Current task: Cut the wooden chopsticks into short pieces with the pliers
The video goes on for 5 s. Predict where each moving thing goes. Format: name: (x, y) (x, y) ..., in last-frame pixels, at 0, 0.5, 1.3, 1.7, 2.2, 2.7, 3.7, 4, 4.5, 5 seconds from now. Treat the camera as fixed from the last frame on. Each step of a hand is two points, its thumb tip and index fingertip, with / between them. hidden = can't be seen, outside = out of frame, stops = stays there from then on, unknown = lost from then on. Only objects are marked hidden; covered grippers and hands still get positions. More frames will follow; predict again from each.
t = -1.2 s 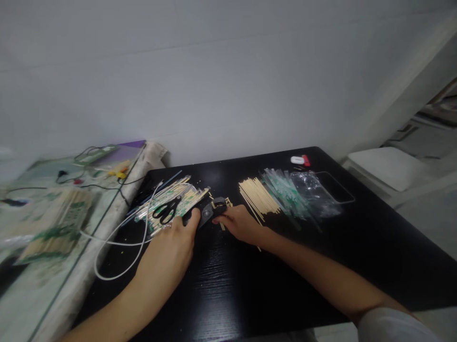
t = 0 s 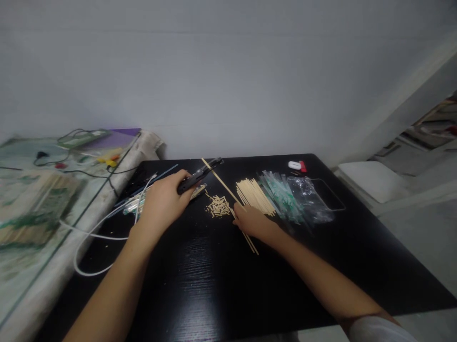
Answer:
black cutting pliers: (196, 178) (199, 179) (216, 191) (219, 191) (217, 194) (218, 198) (192, 185) (196, 185) (207, 188) (220, 188)
bare wooden chopstick: (222, 182) (226, 187) (239, 193) (241, 198) (245, 210) (248, 225) (246, 224) (246, 224) (241, 220) (252, 210)
left hand: (199, 183)/(193, 183) (201, 185)/(194, 189) (219, 196)/(210, 203) (219, 198)/(212, 202) (214, 202)/(210, 206) (222, 206)/(213, 210) (194, 181)/(177, 206) (197, 183)/(182, 206) (209, 188)/(195, 204) (222, 195)/(206, 193)
right hand: (238, 222)/(236, 214) (245, 209)/(244, 210) (233, 191)/(230, 198) (235, 191)/(232, 203) (235, 196)/(235, 209) (232, 208)/(229, 186) (228, 212)/(223, 201) (228, 213)/(224, 203) (225, 206)/(229, 199) (238, 185)/(239, 197)

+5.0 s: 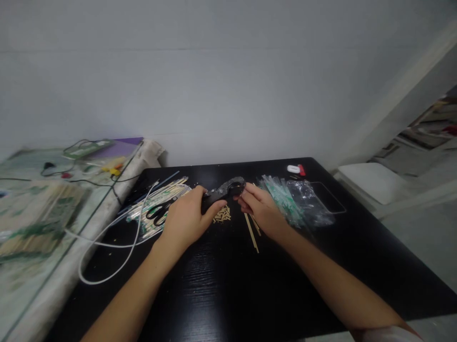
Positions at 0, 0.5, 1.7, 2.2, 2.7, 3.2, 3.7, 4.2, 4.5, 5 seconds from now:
black cutting pliers: (219, 194) (212, 192) (223, 192) hidden hidden hidden (183, 194) (183, 195) (184, 195) (180, 204)
bare wooden chopstick: (251, 215) (250, 215) (256, 218) (256, 219) (256, 217) (252, 211) (243, 232) (245, 234) stops
left hand: (221, 200)/(206, 198) (220, 200)/(204, 199) (221, 201)/(205, 202) (220, 201)/(204, 202) (220, 201)/(204, 203) (211, 198)/(196, 205) (186, 199)/(173, 198) (183, 203)/(171, 196) (183, 204)/(172, 197) (191, 205)/(188, 205)
right hand: (236, 190)/(238, 202) (234, 190)/(233, 203) (236, 194)/(232, 208) (235, 194)/(232, 209) (235, 194)/(232, 208) (235, 194)/(227, 191) (234, 209)/(234, 203) (234, 217)/(234, 210) stops

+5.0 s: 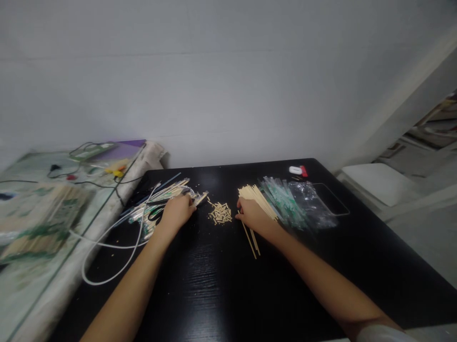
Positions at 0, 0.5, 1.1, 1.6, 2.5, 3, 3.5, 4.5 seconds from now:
black-handled scissors: (157, 212) (157, 212) (157, 212) (157, 212) (164, 207) (131, 212) (184, 207) (187, 211)
green-printed clear chopstick wrapper: (198, 200) (200, 195) (223, 217) (223, 220) (233, 232) (238, 238) (240, 235) (239, 226)
left hand: (192, 207)/(190, 206) (197, 204)/(196, 204) (224, 220)/(226, 221) (222, 222)/(224, 223) (163, 218)/(158, 218) (128, 218)/(114, 220) (174, 226)/(165, 217) (177, 226)/(167, 227)
right hand: (238, 217)/(237, 209) (228, 209)/(229, 207) (224, 208)/(222, 206) (221, 210)/(221, 210) (229, 201)/(225, 198) (229, 206)/(224, 191) (230, 206)/(225, 188) (231, 201)/(226, 197)

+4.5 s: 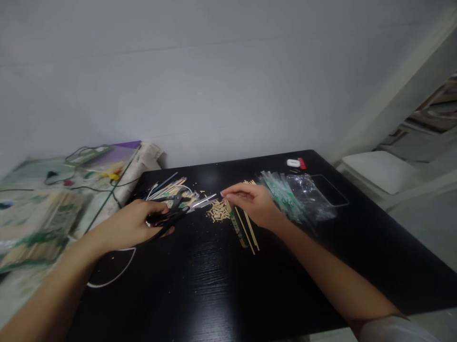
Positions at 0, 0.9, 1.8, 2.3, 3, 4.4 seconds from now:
black-handled scissors: (182, 211) (183, 209) (164, 210) (157, 210) (154, 213) (154, 213)
green-printed clear chopstick wrapper: (236, 223) (234, 228) (230, 226) (227, 229) (224, 227) (251, 219)
right hand: (226, 198)/(221, 195) (223, 209)/(215, 193) (224, 209)/(218, 187) (220, 215)/(218, 193) (218, 218)/(219, 204) (240, 216)/(236, 210)

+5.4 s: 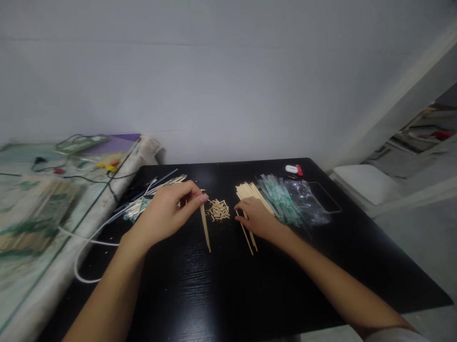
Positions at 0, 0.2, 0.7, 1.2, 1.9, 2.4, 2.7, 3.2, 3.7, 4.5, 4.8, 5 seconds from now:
bare wooden chopstick: (205, 227) (197, 223) (208, 220) (200, 255) (207, 246) (189, 238) stops
bare wooden chopstick: (206, 227) (200, 223) (213, 221) (210, 233) (219, 231) (216, 221) (215, 211) (215, 199) (215, 201) (217, 210) (215, 201) (215, 198)
pile of short chopstick pieces: (219, 210) (219, 210) (219, 210) (219, 210) (219, 210) (219, 209) (218, 203) (216, 194) stops
left hand: (207, 197)/(201, 203) (206, 198)/(200, 205) (204, 199)/(204, 204) (178, 229)/(178, 231) (206, 230)/(201, 234) (197, 224)/(196, 228) (198, 214)/(197, 216) (197, 203)/(198, 205) (198, 203)/(198, 206) (199, 214)/(198, 218) (199, 204)/(199, 207) (200, 201)/(199, 204)
right hand: (238, 216)/(235, 211) (238, 221)/(238, 220) (222, 220)/(217, 213) (227, 237)/(224, 238) (234, 227)/(233, 230) (234, 216)/(234, 219) (234, 204)/(234, 208) (230, 192)/(231, 196) (232, 193)/(233, 195) (233, 203)/(233, 205) (232, 193)/(232, 196) (232, 192)/(231, 194)

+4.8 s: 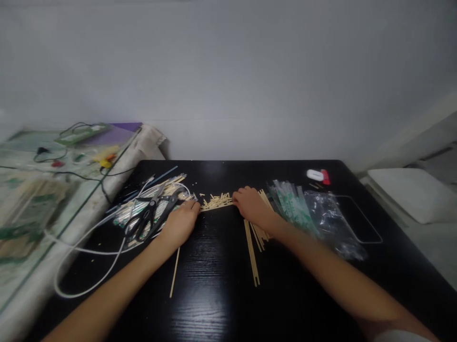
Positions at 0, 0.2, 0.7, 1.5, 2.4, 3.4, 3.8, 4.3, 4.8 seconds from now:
bare wooden chopstick: (216, 207) (217, 204) (216, 212) (216, 216) (220, 211) (231, 229) (232, 231) (217, 238) (207, 244)
left hand: (197, 210)/(198, 213) (198, 207)/(197, 209) (192, 216)/(195, 218) (198, 228)/(197, 231) (202, 227)/(204, 230) (223, 246)/(219, 248) (226, 252)/(221, 253) (209, 262)/(205, 265) (196, 272)/(194, 277)
right hand: (236, 200)/(236, 203) (236, 198)/(235, 200) (237, 204)/(237, 207) (258, 227)/(253, 223) (251, 230)/(247, 224) (248, 230)/(246, 223) (248, 230)/(245, 222) (235, 216)/(235, 213) (235, 209)/(234, 207)

